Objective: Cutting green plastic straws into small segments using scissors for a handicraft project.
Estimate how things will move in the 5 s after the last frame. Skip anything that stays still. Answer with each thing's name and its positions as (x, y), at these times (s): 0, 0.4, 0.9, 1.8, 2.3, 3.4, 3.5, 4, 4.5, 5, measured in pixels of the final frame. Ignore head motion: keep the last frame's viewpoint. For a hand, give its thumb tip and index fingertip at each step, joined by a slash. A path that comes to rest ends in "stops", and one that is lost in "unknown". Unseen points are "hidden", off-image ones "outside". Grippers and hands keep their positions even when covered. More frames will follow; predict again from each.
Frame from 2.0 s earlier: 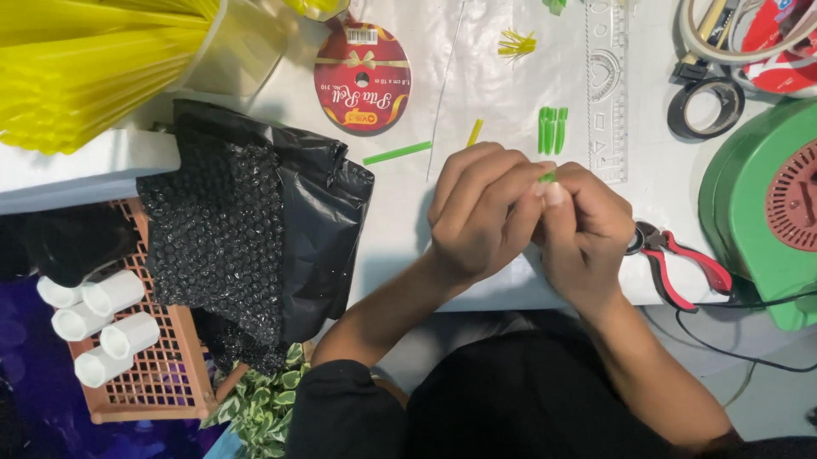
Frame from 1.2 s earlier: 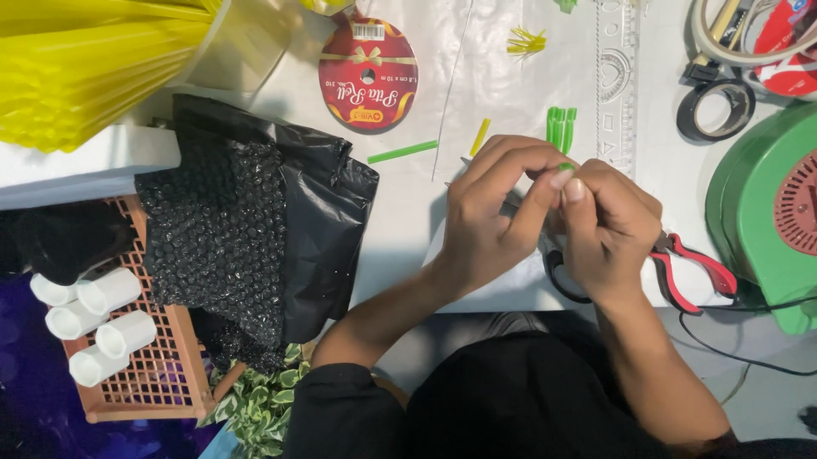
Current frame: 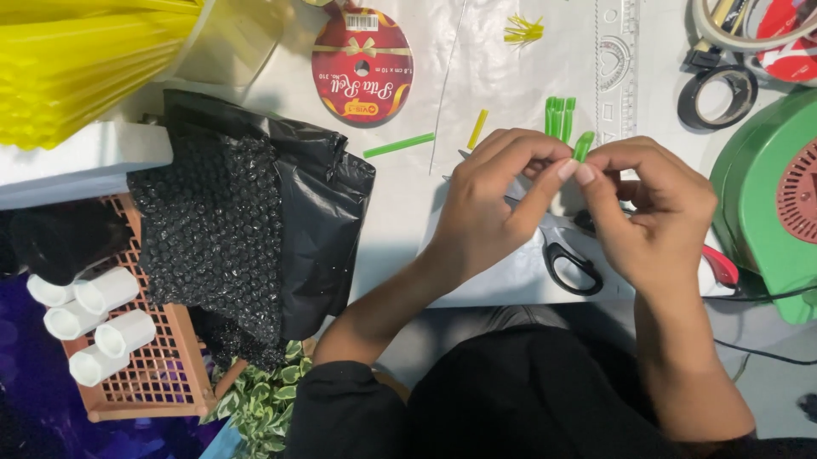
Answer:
short green straw piece: (583, 148) (559, 138) (544, 133) (574, 153) stops
black-handled scissors: (544, 222) (544, 222) (547, 229) (571, 229) (570, 222) (584, 237) (583, 237) (571, 225) stops
left hand: (564, 168)/(568, 162) (542, 155)/(546, 153) (531, 146)/(532, 152) (563, 169)/(566, 169) (563, 173)/(566, 183) stops
right hand: (583, 164)/(588, 174) (613, 216)/(626, 195) (591, 290)/(620, 239) (581, 301)/(549, 285) (567, 294)/(546, 272) (571, 305)/(557, 273) (570, 305)/(556, 274) (563, 289)/(543, 273) (559, 288)/(544, 282) (557, 291)/(541, 281)

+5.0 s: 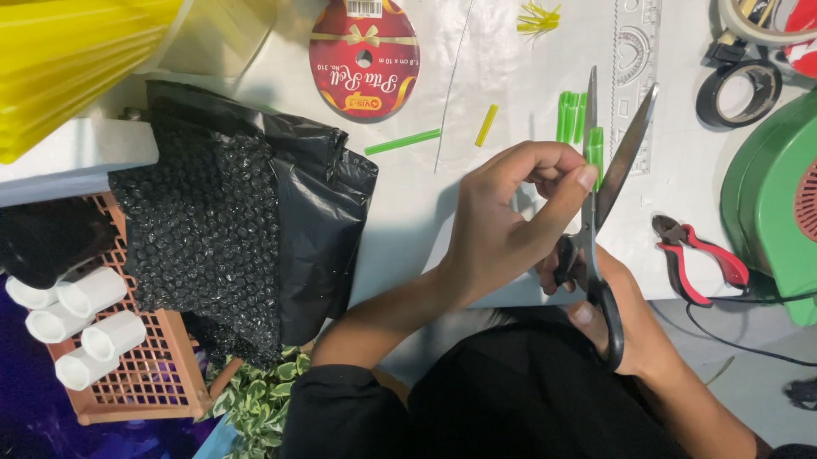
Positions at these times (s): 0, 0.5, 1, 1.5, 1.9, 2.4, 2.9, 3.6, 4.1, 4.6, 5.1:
short green straw piece: (596, 158) (597, 158) (596, 159) (595, 163) (595, 163) (589, 164) (592, 173) (597, 181) (593, 184) (592, 190) (588, 196)
left hand: (586, 175)/(584, 186) (586, 175)/(587, 186) (587, 176)/(585, 192) (589, 180)/(586, 198) (589, 179)/(584, 200) (585, 179)/(579, 198) (585, 185)/(577, 202) (587, 192)/(576, 213) (585, 196)/(572, 218) (581, 201)/(568, 221) (577, 207)/(571, 223)
right hand: (572, 301)/(550, 287) (576, 301)/(553, 283) (576, 298)/(553, 288) (576, 298)/(554, 285) (574, 295)/(556, 284) (574, 295)/(560, 290) (577, 296)/(568, 293) (583, 303)/(566, 286) (583, 300)/(569, 287) (590, 304)/(569, 286) (596, 308)/(575, 287)

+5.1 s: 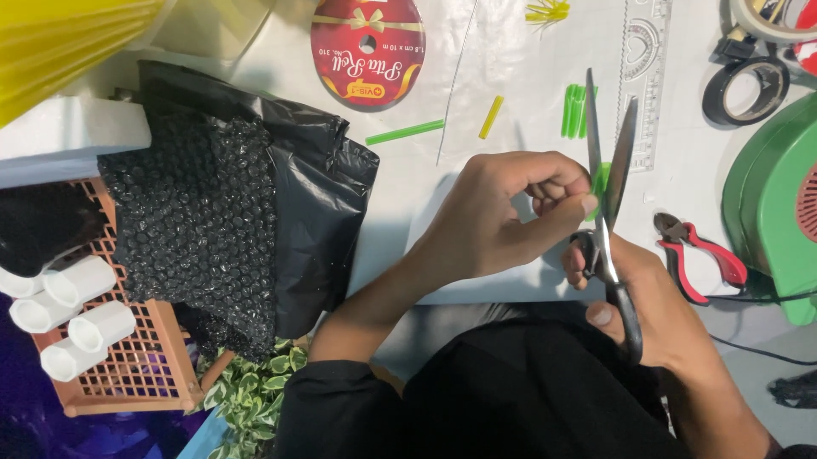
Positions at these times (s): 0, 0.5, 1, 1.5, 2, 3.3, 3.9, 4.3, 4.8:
short green straw piece: (599, 190) (588, 198) (579, 202) (575, 204) (576, 202) (590, 237) (600, 203) (591, 198) (594, 199)
black-handled scissors: (601, 235) (599, 236) (596, 237) (594, 237) (594, 235) (740, 181) (756, 195) (665, 247) (602, 263)
left hand: (587, 200)/(580, 217) (576, 208)/(568, 224) (567, 213)/(570, 219) (563, 214)/(567, 222) (564, 211)/(568, 222) (572, 253)/(565, 259) (586, 212)/(588, 218) (570, 197)/(576, 207) (578, 198)/(585, 204)
right hand: (601, 305)/(577, 283) (601, 305)/(583, 285) (606, 307)/(594, 292) (604, 303)/(595, 291) (604, 302)/(592, 292) (614, 219)/(645, 215) (614, 192)/(673, 203) (628, 303)/(618, 284) (609, 329)/(575, 311)

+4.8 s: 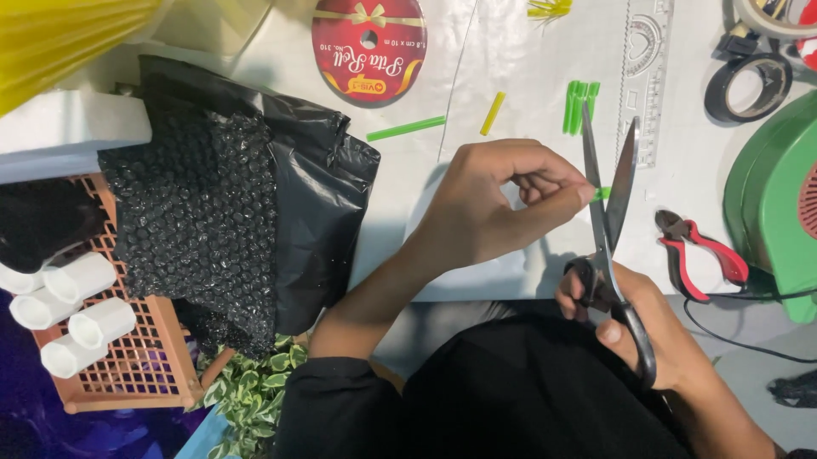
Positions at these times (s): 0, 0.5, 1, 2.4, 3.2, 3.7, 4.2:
short green straw piece: (596, 194) (599, 199) (598, 196) (584, 139) (584, 113) (624, 160) (606, 155)
black-handled scissors: (604, 259) (602, 254) (599, 254) (625, 247) (563, 223) (564, 213) (564, 213)
left hand: (580, 193)/(587, 199) (585, 199)/(596, 203) (583, 197)/(590, 203) (564, 146)/(572, 145) (561, 138)/(568, 115) (601, 169)/(613, 158) (601, 166)/(608, 147)
right hand: (611, 324)/(576, 308) (606, 315)/(572, 300) (597, 308)/(573, 302) (600, 308)/(609, 283) (580, 263)/(621, 226) (622, 164)/(633, 159) (616, 157)/(612, 161)

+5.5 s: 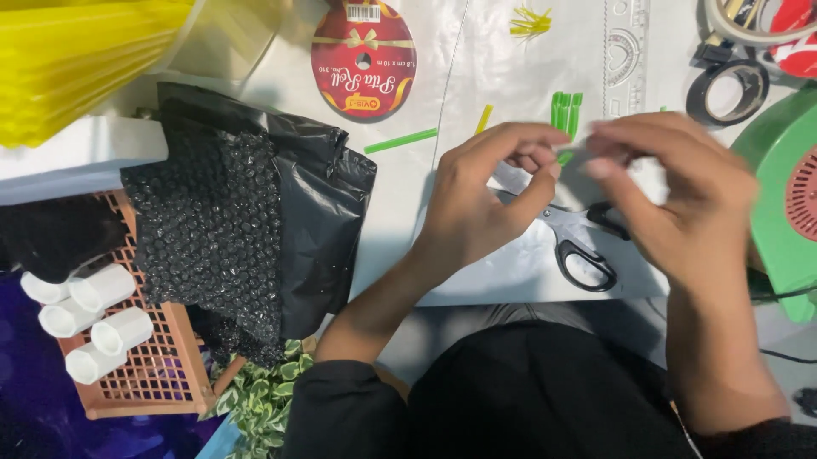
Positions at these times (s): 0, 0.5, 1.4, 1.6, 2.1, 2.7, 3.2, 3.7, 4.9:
short green straw piece: (564, 158) (562, 143) (599, 97) (594, 104) (582, 124) (570, 135) (564, 132) (565, 136) (574, 183)
left hand: (550, 174)/(565, 143) (551, 154)/(551, 107) (592, 105)/(605, 76) (588, 113)/(602, 82) (575, 130)/(592, 108) (561, 131)/(569, 122) (553, 128)/(560, 121) (562, 137)/(560, 125) (571, 184)/(567, 166)
right hand: (589, 156)/(596, 137) (577, 135)/(579, 129) (596, 113)/(610, 96) (595, 112)/(601, 102) (587, 135)/(596, 124) (571, 140)/(579, 134) (572, 145)/(582, 132) (582, 145)/(588, 138) (597, 183)/(607, 181)

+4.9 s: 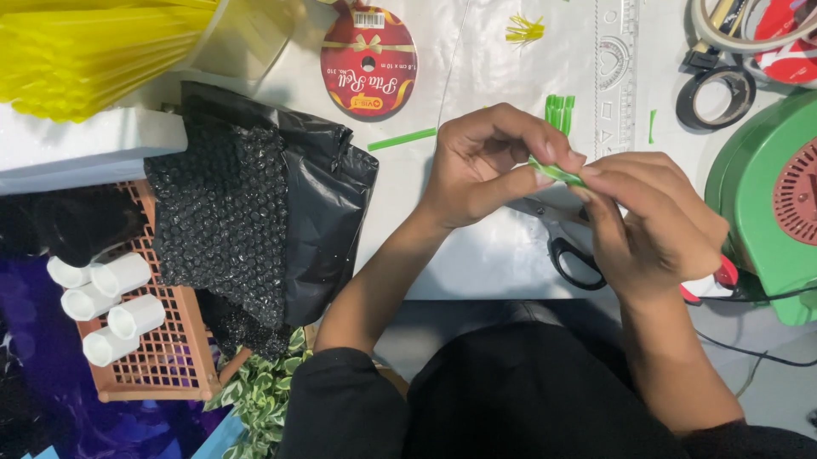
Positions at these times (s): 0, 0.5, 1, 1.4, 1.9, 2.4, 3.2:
short green straw piece: (558, 173) (561, 177) (560, 181) (561, 181) (595, 201) (662, 187) (730, 141)
left hand: (555, 174)/(549, 156) (552, 177)/(550, 160) (549, 182)/(547, 163) (549, 182)/(547, 163) (591, 205)/(597, 191) (639, 181)/(637, 174) (716, 117)/(713, 131)
right hand: (580, 175)/(590, 173) (578, 178)/(593, 174) (578, 183)/(592, 178) (578, 181)/(594, 177) (635, 202)/(637, 190) (713, 182)/(688, 182) (788, 165)/(804, 139)

